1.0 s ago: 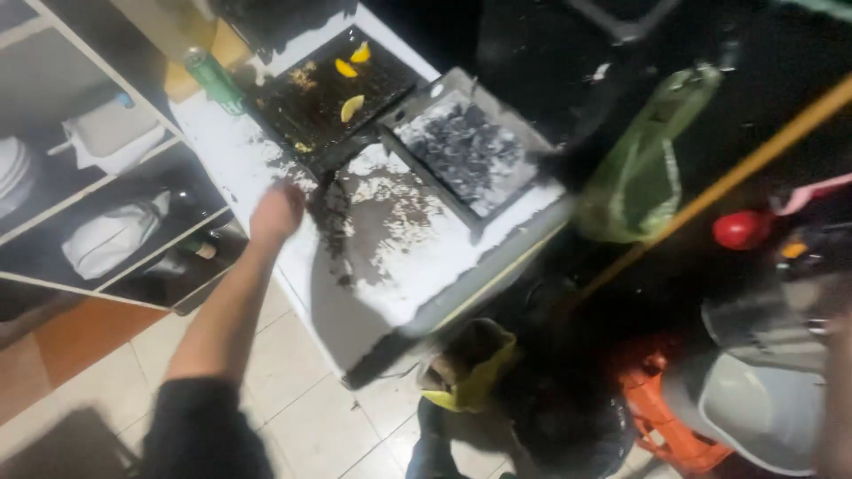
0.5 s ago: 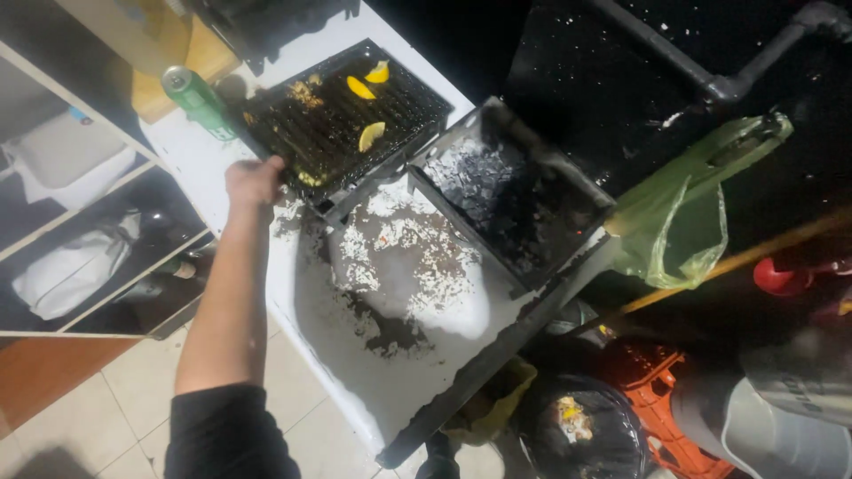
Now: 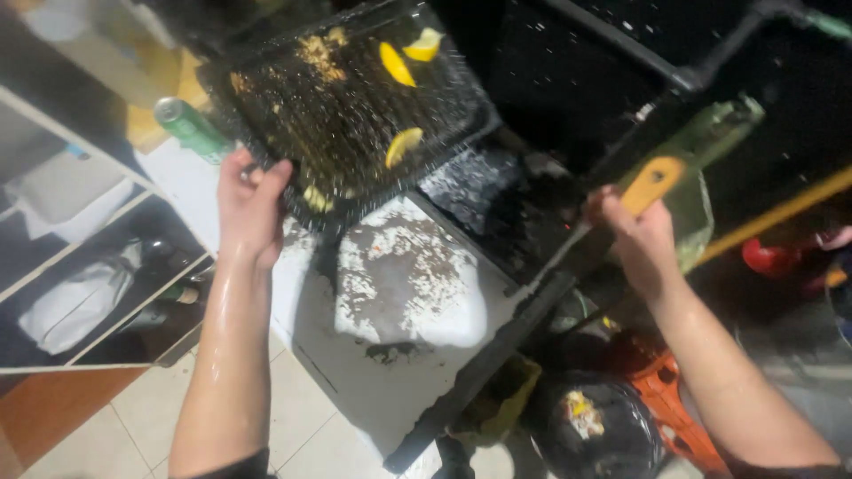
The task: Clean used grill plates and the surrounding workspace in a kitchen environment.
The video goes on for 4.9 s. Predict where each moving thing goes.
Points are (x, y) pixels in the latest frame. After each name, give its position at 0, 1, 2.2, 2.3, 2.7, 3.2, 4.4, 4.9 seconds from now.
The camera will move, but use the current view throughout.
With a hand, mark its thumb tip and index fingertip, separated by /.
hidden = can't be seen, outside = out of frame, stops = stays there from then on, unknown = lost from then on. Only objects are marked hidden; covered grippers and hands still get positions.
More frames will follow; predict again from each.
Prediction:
black ridged grill plate: (353, 113) (614, 461) (615, 434) (616, 434) (609, 440) (614, 435) stops
wooden-handled metal scraper: (610, 220) outside hidden hidden hidden hidden (638, 477) outside
left hand: (286, 168)/(261, 157) (572, 410)/(560, 382) (561, 461)/(562, 447) (562, 457)/(561, 444) (560, 464)/(556, 445) (562, 465)/(559, 445) (551, 451)/(553, 440) (549, 450)/(550, 437)
right hand: (610, 200)/(604, 192) outside (627, 475)/(625, 466) (632, 466)/(627, 467) (625, 443)/(621, 426) (616, 468)/(612, 456) outside outside

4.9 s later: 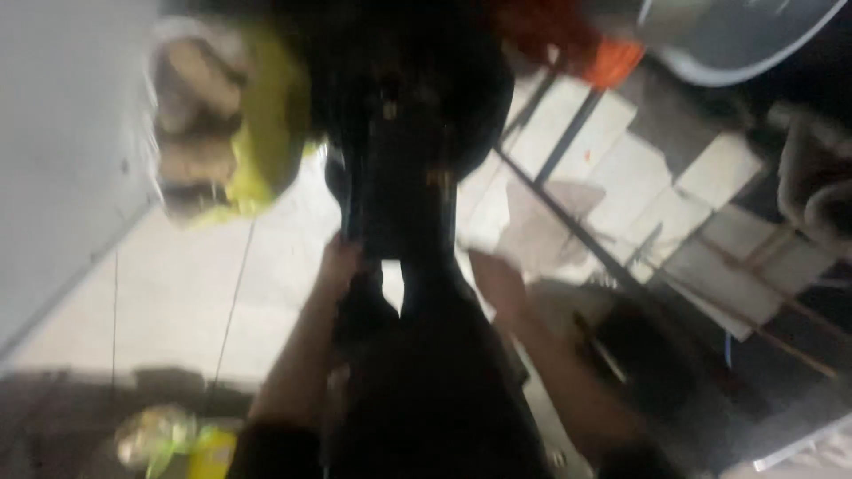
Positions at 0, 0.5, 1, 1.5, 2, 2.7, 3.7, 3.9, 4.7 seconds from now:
black ridged grill plate: (403, 190) (399, 195) (396, 189) (402, 196) (398, 190) (396, 189) (388, 201) stops
wooden-handled metal scraper: (465, 249) (465, 230) (465, 213) (465, 197) (463, 233) (463, 170) hidden hidden (470, 169)
right hand: (467, 239)/(458, 222) (454, 250)/(447, 236) (450, 226)/(449, 214) (479, 217)/(466, 196) (481, 238)/(465, 221) (476, 185)/(463, 170) (403, 189)/(401, 167) (400, 175)/(401, 160) (482, 191)/(482, 185)

